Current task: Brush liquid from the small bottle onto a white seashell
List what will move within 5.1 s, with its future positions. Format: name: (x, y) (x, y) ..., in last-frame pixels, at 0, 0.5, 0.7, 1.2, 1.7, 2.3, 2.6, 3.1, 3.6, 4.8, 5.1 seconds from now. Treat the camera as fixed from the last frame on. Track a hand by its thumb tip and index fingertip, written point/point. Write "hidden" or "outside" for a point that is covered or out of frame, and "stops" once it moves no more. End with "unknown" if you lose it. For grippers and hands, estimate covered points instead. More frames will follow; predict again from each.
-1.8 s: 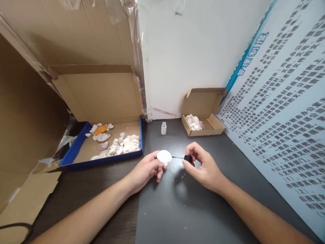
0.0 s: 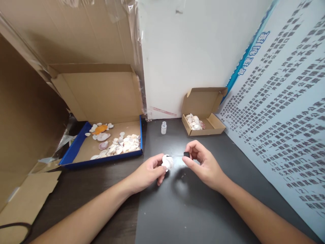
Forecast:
left hand: (171, 168)/(169, 169) (172, 169)/(170, 170) (171, 168)/(169, 167) (169, 167)/(168, 164) (168, 166)/(168, 163) (167, 165)/(168, 162) (168, 165)/(167, 163) (167, 165)/(167, 162) (166, 163)/(166, 162) (168, 163)/(166, 162) (170, 164)/(167, 162)

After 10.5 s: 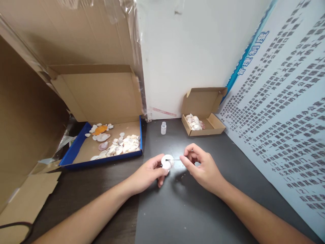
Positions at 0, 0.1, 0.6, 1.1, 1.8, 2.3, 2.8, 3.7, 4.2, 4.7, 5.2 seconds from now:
black bottle cap with brush: (184, 158) (185, 159) (184, 156) (180, 159) (181, 161) (181, 161) (183, 156) (186, 157) (184, 154) (185, 157) (185, 151)
left hand: (171, 171)/(169, 168) (171, 171)/(169, 169) (171, 171)/(169, 168) (168, 169)/(169, 163) (168, 168)/(169, 163) (167, 167)/(167, 162) (170, 168)/(167, 166) stops
right hand: (180, 157)/(185, 158) (181, 157)/(186, 159) (180, 159)/(185, 156) (180, 165)/(182, 160) (184, 165)/(183, 167) (182, 165)/(180, 164) (179, 159)/(183, 158) (183, 153)/(187, 157) (181, 155)/(184, 156) (181, 154)/(184, 156) (183, 153)/(186, 152)

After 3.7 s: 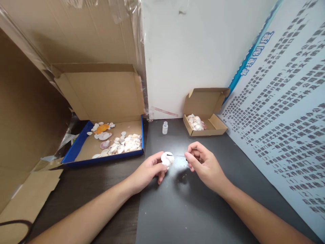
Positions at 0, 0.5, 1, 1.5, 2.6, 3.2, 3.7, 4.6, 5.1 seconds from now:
black bottle cap with brush: (188, 157) (186, 154) (187, 157) (187, 151) (185, 155) (192, 150) (189, 154) (186, 154) (185, 157)
left hand: (169, 168)/(169, 165) (172, 165)/(169, 165) (173, 168)/(169, 165) (173, 168)/(170, 166) (169, 165)/(167, 162) (169, 164)/(168, 161) (168, 162)/(168, 158) (173, 166)/(168, 164) (172, 166)/(168, 164)

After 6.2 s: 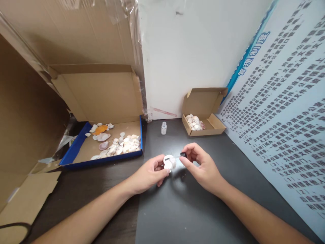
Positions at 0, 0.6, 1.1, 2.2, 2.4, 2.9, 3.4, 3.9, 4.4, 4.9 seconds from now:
white scallop seashell: (170, 162) (168, 161) (167, 160) (168, 158) (167, 158) stops
black bottle cap with brush: (183, 155) (186, 153) (187, 151) (186, 157) (188, 152) (189, 153) (185, 156) (189, 156) (190, 153) (189, 152)
left hand: (175, 171)/(170, 169) (174, 170)/(169, 167) (173, 170)/(169, 166) (173, 166)/(171, 165) (172, 164)/(170, 163) (170, 161)/(167, 161) (170, 162)/(166, 160) (169, 161)/(166, 161) (166, 162)/(166, 161) (167, 162)/(165, 163)

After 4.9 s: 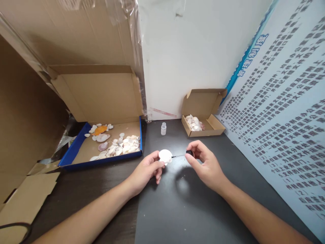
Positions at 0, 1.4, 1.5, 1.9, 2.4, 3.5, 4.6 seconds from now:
black bottle cap with brush: (189, 153) (184, 158) (186, 157) (184, 158) (184, 159) (186, 154) (184, 157)
right hand: (186, 156)/(188, 154) (182, 160)/(187, 158) (182, 160)/(187, 158) (181, 160)/(186, 159) (181, 161)/(185, 158) (184, 156)/(188, 155) (181, 160)/(185, 158)

